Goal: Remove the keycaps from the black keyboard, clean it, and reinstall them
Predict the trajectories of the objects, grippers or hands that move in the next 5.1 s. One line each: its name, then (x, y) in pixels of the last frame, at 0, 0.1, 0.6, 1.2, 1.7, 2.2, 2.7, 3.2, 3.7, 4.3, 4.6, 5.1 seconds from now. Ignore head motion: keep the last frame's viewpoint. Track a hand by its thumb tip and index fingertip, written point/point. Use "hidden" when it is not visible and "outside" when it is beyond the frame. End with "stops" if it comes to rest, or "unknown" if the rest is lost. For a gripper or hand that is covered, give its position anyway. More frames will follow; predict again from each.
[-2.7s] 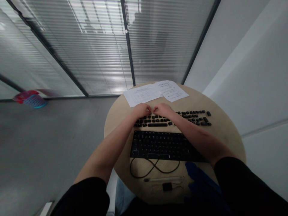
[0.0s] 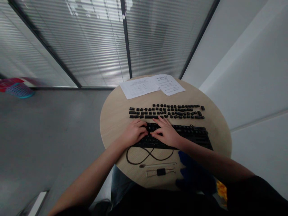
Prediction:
black keycap: (154, 105) (154, 105) (154, 105) (153, 102) (156, 129) (157, 131) (157, 131) (157, 132) hidden hidden hidden hidden
black keycap: (158, 105) (158, 105) (158, 105) (158, 102) (160, 130) (159, 132) (158, 132) (158, 132) hidden hidden hidden hidden
left hand: (147, 133)/(147, 134) (147, 134)/(146, 135) (151, 103)/(152, 103) (153, 102)/(153, 103) (156, 131)/(156, 132) (157, 133)/(156, 134) (157, 133)/(156, 133) (156, 133)/(155, 133) (156, 133)/(155, 132) (156, 133)/(155, 133) (156, 132)/(154, 133) (157, 130)/(157, 129)
right hand: (152, 136)/(150, 135) (153, 136)/(150, 134) (161, 103)/(161, 103) (157, 103)/(157, 103) (160, 132)/(159, 133) (158, 133)/(157, 135) (160, 134)/(158, 134) (160, 134)/(159, 134) (168, 128)/(164, 127) (178, 117)/(175, 117) (177, 116)/(174, 116) (167, 103)/(166, 102)

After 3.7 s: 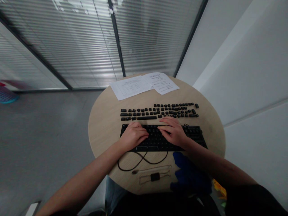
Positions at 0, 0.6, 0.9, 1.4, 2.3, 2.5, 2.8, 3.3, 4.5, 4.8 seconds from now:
black keycap: (155, 105) (155, 105) (155, 105) (155, 105) (154, 106) (155, 129) (156, 133) (156, 134) hidden hidden
black keycap: (158, 105) (158, 105) (158, 105) (158, 105) (162, 108) (161, 131) (159, 134) (158, 134) hidden hidden
left hand: (149, 136)/(149, 136) (149, 136)/(148, 136) (149, 136)/(148, 136) (150, 134)/(150, 132) (154, 108)/(155, 108) (153, 129)/(155, 131) (154, 134)/(155, 136) (155, 134)/(154, 137) (156, 136)/(157, 137) (155, 134)/(156, 134)
right hand: (161, 130)/(157, 130) (171, 119)/(168, 119) (170, 118)/(167, 118) (160, 103)/(159, 103) (161, 111)/(160, 111) (161, 131)/(160, 132) (160, 135)/(158, 136) (160, 135)/(157, 138) (184, 125)/(179, 123) (191, 124)/(186, 122)

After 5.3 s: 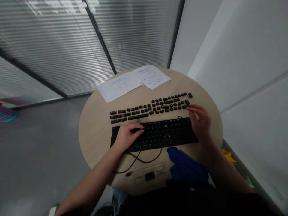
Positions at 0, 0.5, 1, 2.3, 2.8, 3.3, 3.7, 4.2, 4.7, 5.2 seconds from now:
black keycap: (153, 101) (153, 101) (153, 101) (153, 97) (153, 99) (152, 97) (154, 110) (155, 130) (157, 131) (155, 132)
black keycap: (157, 100) (157, 100) (157, 100) (164, 95) (185, 99) (187, 102) (188, 104) (159, 128) (159, 131) (158, 132)
left hand: (143, 130)/(144, 129) (147, 133)/(147, 134) (145, 134)/(145, 135) (151, 98)/(154, 98) (150, 101)/(154, 101) (150, 99)/(154, 100) (152, 112)/(155, 108) (154, 133)/(155, 131) stops
right hand: (189, 112)/(185, 110) (183, 116)/(179, 114) (163, 100)/(160, 101) (166, 95)/(164, 95) (186, 100)/(184, 100) (186, 103)/(185, 103) (189, 103)/(188, 103) (160, 130)/(158, 130) (160, 132)/(156, 126) (159, 133)/(159, 133)

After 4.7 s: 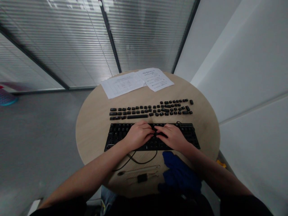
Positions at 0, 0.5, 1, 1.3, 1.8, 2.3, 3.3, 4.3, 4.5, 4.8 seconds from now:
black keycap: (162, 103) (162, 103) (162, 103) (162, 103) (161, 102) (161, 102) (160, 132) hidden hidden hidden
left hand: (153, 135)/(154, 134) (152, 135)/(153, 135) (153, 134)/(153, 135) (153, 136)/(151, 135) (152, 142)/(156, 135) (151, 136)/(154, 125) (153, 136)/(153, 123) (152, 134)/(153, 122) (147, 128)/(151, 124) (137, 128)/(140, 134)
right hand: (158, 135)/(154, 128) (156, 135)/(157, 136) (157, 137)/(157, 137) (165, 106)/(162, 103) (162, 103)/(161, 102) (161, 104)/(160, 103) (161, 134)/(160, 133) (166, 121)/(163, 120) (171, 100)/(170, 100) (169, 101)/(167, 101)

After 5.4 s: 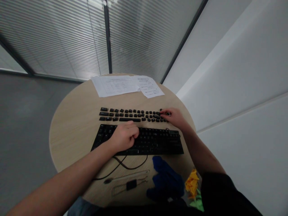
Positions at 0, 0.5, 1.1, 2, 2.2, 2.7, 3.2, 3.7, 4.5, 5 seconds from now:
black keycap: (161, 113) (159, 137) (158, 137) (157, 137) (157, 138) hidden hidden hidden hidden hidden
black keycap: (162, 110) (162, 110) (162, 110) (162, 110) (162, 110) (162, 110) (162, 110) (160, 109) (162, 135) (162, 136)
left hand: (130, 135)/(134, 140) (131, 134)/(136, 138) (137, 132)/(142, 134) (138, 131)/(141, 134) (138, 131)/(142, 133) (137, 130)/(142, 132) (135, 130)/(140, 130) stops
right hand: (161, 116)/(159, 114) (159, 139)/(156, 139) (160, 140)/(156, 140) (158, 139)/(155, 139) (158, 138)/(155, 139) (157, 140)/(155, 139) (165, 109)/(164, 108) (161, 108)/(159, 108) (163, 137)/(159, 133) (162, 138)/(158, 135)

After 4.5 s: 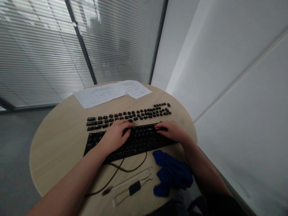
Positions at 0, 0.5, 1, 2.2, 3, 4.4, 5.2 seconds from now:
black keycap: (155, 106) (155, 106) (155, 106) (155, 106) (155, 103) (158, 128) hidden
right hand: (159, 131)/(154, 128) (158, 132)/(153, 131) (158, 133)/(155, 133) (158, 104)/(157, 104) (156, 106)/(153, 104) (165, 135)/(157, 126) (158, 105)/(156, 105)

